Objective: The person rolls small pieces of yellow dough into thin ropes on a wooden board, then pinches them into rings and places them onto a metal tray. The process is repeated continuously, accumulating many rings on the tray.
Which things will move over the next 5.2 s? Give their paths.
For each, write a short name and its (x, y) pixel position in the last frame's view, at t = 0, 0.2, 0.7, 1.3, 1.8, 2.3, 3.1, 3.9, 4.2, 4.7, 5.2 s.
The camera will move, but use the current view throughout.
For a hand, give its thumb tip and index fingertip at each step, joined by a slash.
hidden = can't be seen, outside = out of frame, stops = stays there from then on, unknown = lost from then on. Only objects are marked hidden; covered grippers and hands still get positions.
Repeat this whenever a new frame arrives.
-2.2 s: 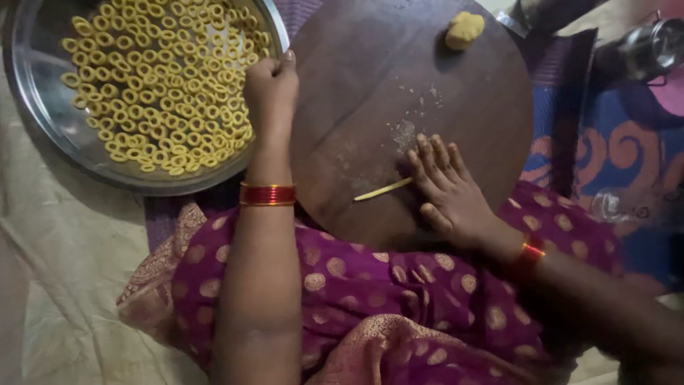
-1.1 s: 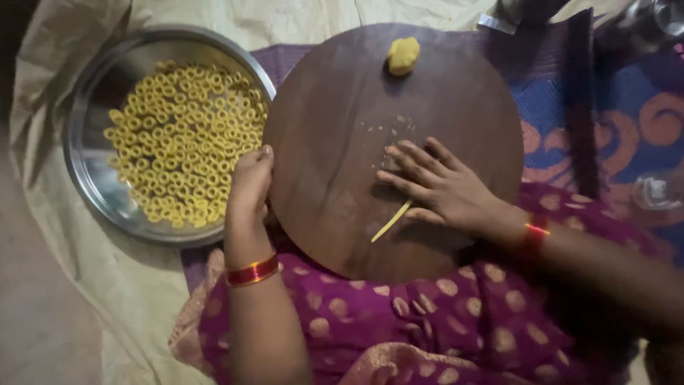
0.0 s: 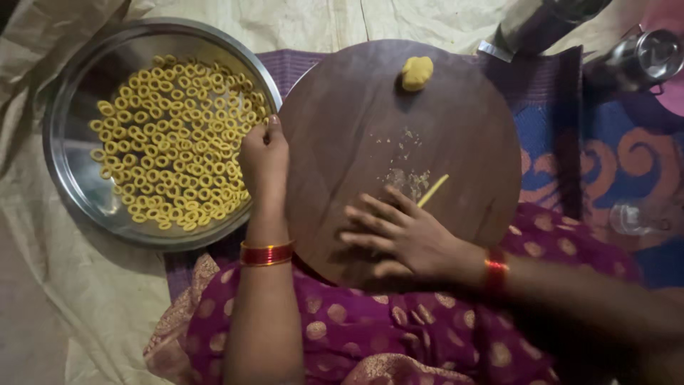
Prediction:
thin yellow dough rope: (411, 211) (390, 184) (401, 216) (369, 168) (393, 215) (370, 174) (383, 183) (413, 215) (382, 178) (405, 224) (394, 201)
left hand: (274, 117)/(278, 143) (274, 116)/(280, 142) (278, 113)/(279, 142) (273, 110)/(278, 134) (283, 108)/(286, 138) (283, 109)/(285, 133) (285, 109)/(286, 130) (293, 107)/(291, 134) (285, 107)/(294, 133) (293, 108)/(295, 139) (292, 109)/(295, 131)
right hand: (373, 276)/(344, 235) (312, 207)/(293, 161) (363, 265)/(342, 219) (289, 154)/(281, 100) (385, 234)/(371, 188) (338, 143)/(326, 92) (369, 154)/(358, 105) (365, 270)/(343, 227) (303, 171)/(294, 121) (352, 276)/(335, 228) (316, 225)/(303, 176)

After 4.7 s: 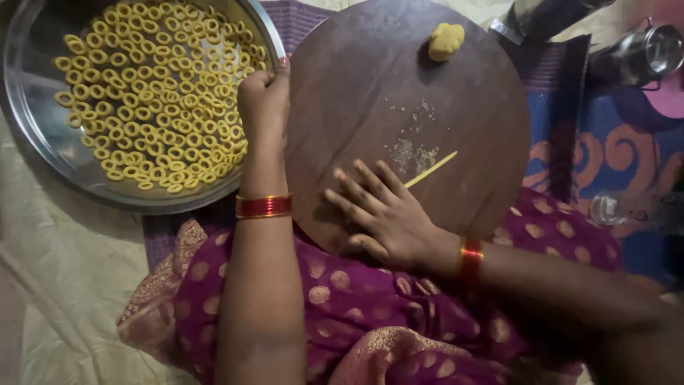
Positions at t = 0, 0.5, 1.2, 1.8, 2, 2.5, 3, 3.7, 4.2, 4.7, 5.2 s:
thin yellow dough rope: (404, 187) (394, 163) (402, 188) (398, 204) (393, 191) (422, 163) (423, 160) (424, 177) (415, 133) (421, 177) (418, 147)
left hand: (285, 58)/(286, 94) (283, 59)/(285, 85) (293, 56)/(290, 90) (303, 48)/(299, 85) (302, 51)/(299, 86) (295, 50)/(289, 86) (287, 53)/(282, 90) stops
right hand: (347, 240)/(330, 190) (309, 186)/(297, 132) (444, 170)/(440, 161) (413, 216)/(414, 198) (418, 202)/(425, 187) (471, 158)/(473, 144) (428, 159)/(439, 101) (443, 206)/(432, 151) (374, 114)/(375, 58) (378, 235)/(370, 170) (344, 157)/(344, 88)

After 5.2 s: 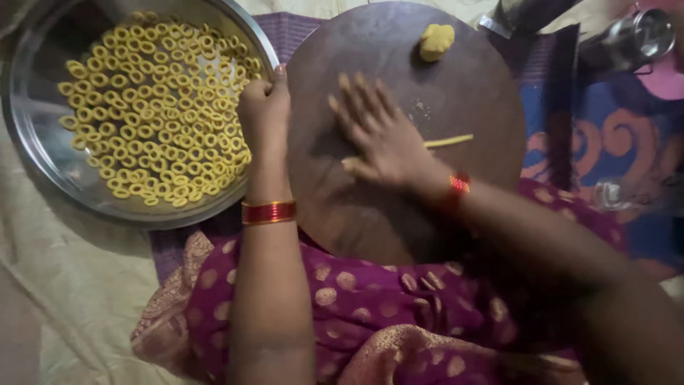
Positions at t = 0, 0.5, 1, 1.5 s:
thin yellow dough rope: (409, 148) (409, 155) (413, 165) (405, 173)
left hand: (281, 64)/(278, 101) (281, 66)/(280, 101) (281, 62)/(279, 99) (354, 138)/(338, 133)
right hand: (337, 161)/(334, 95) (328, 181)/(325, 116) (352, 194)/(341, 136) (400, 179)/(393, 168)

